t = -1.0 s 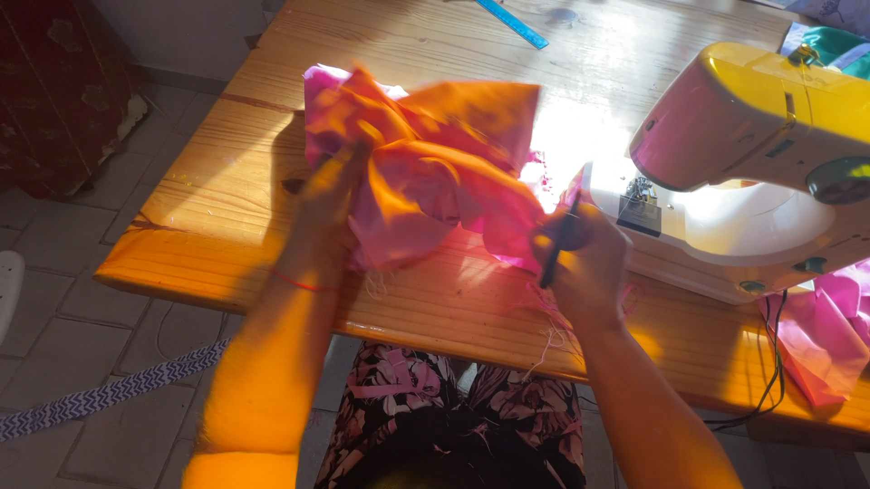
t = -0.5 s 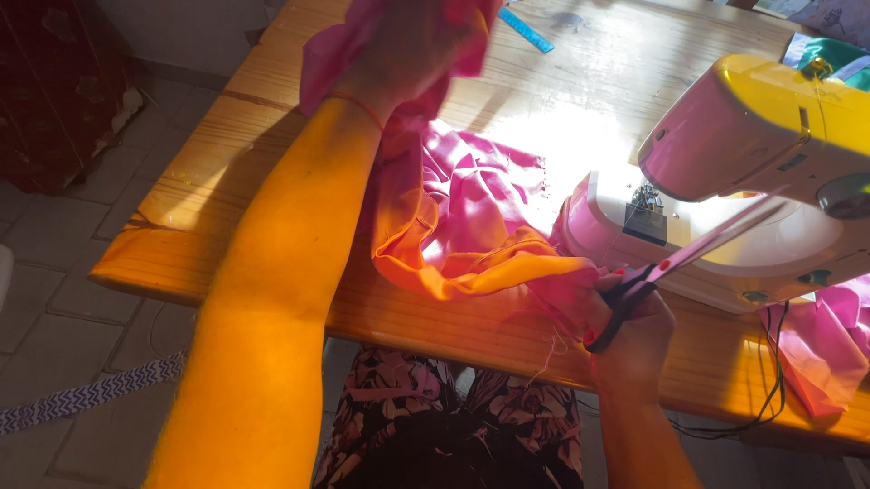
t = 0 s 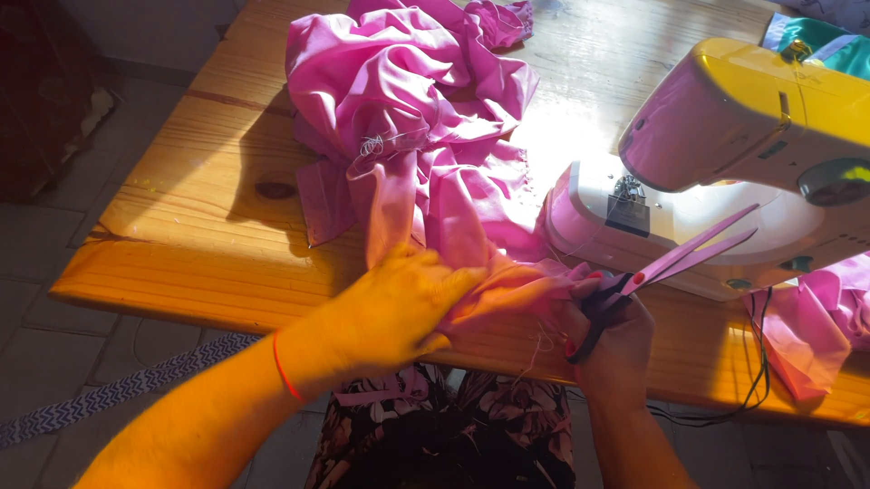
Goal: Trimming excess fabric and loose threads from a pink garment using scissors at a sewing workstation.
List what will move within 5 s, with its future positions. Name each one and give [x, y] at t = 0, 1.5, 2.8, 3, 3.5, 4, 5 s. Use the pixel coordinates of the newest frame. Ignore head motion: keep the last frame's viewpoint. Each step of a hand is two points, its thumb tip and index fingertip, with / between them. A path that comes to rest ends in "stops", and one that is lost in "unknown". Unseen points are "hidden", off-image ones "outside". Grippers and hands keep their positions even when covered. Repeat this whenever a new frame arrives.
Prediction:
pink satin garment: [415, 143] [414, 89] [406, 125] [395, 137] [387, 144] [425, 169] [422, 128]
black-handled scissors: [636, 281] [509, 137] [494, 225] [569, 234] [566, 243] [586, 271] [556, 112]
left hand: [447, 347]/[500, 263] [382, 182]/[386, 170] [407, 105]/[376, 91] [414, 201]/[404, 183] [397, 226]/[393, 223] [471, 221]/[503, 219] [430, 282]/[371, 280]
right hand: [551, 300]/[573, 295] [479, 191]/[510, 166] [509, 275]/[506, 234] [526, 275]/[552, 259] [520, 281]/[525, 269] [528, 311]/[550, 302] [561, 127]/[586, 141]

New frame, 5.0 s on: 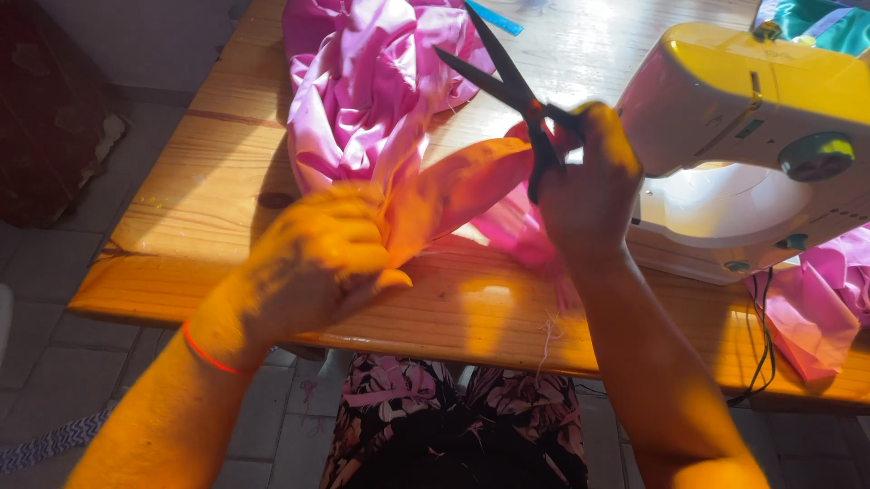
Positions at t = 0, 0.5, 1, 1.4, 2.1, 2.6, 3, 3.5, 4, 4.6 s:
pink satin garment: [401, 129] [399, 120] [401, 113] [382, 121] [405, 159] [407, 162] [438, 175] [435, 146] [425, 140] [417, 154]
black-handled scissors: [533, 106] [537, 19] [465, 160] [543, 30] [442, 108] [406, 79] [520, 130] [501, 311] [484, 313] [544, 233]
left hand: [415, 275]/[360, 277] [370, 284]/[365, 287] [413, 159]/[417, 180] [240, 260]/[244, 264] [484, 335]/[467, 301] [498, 393]/[505, 357] [435, 250]/[450, 251] [518, 156]/[512, 168] [456, 177]/[454, 160] [514, 302]/[529, 302]
right hand: [540, 120]/[564, 132] [541, 43]/outside [432, 238]/[440, 216] [542, 47]/[551, 82] [434, 161]/[459, 132] [415, 93]/[437, 87] [479, 174]/[507, 171] [511, 330]/[526, 315] [520, 308]/[529, 304] [554, 236]/[568, 239]

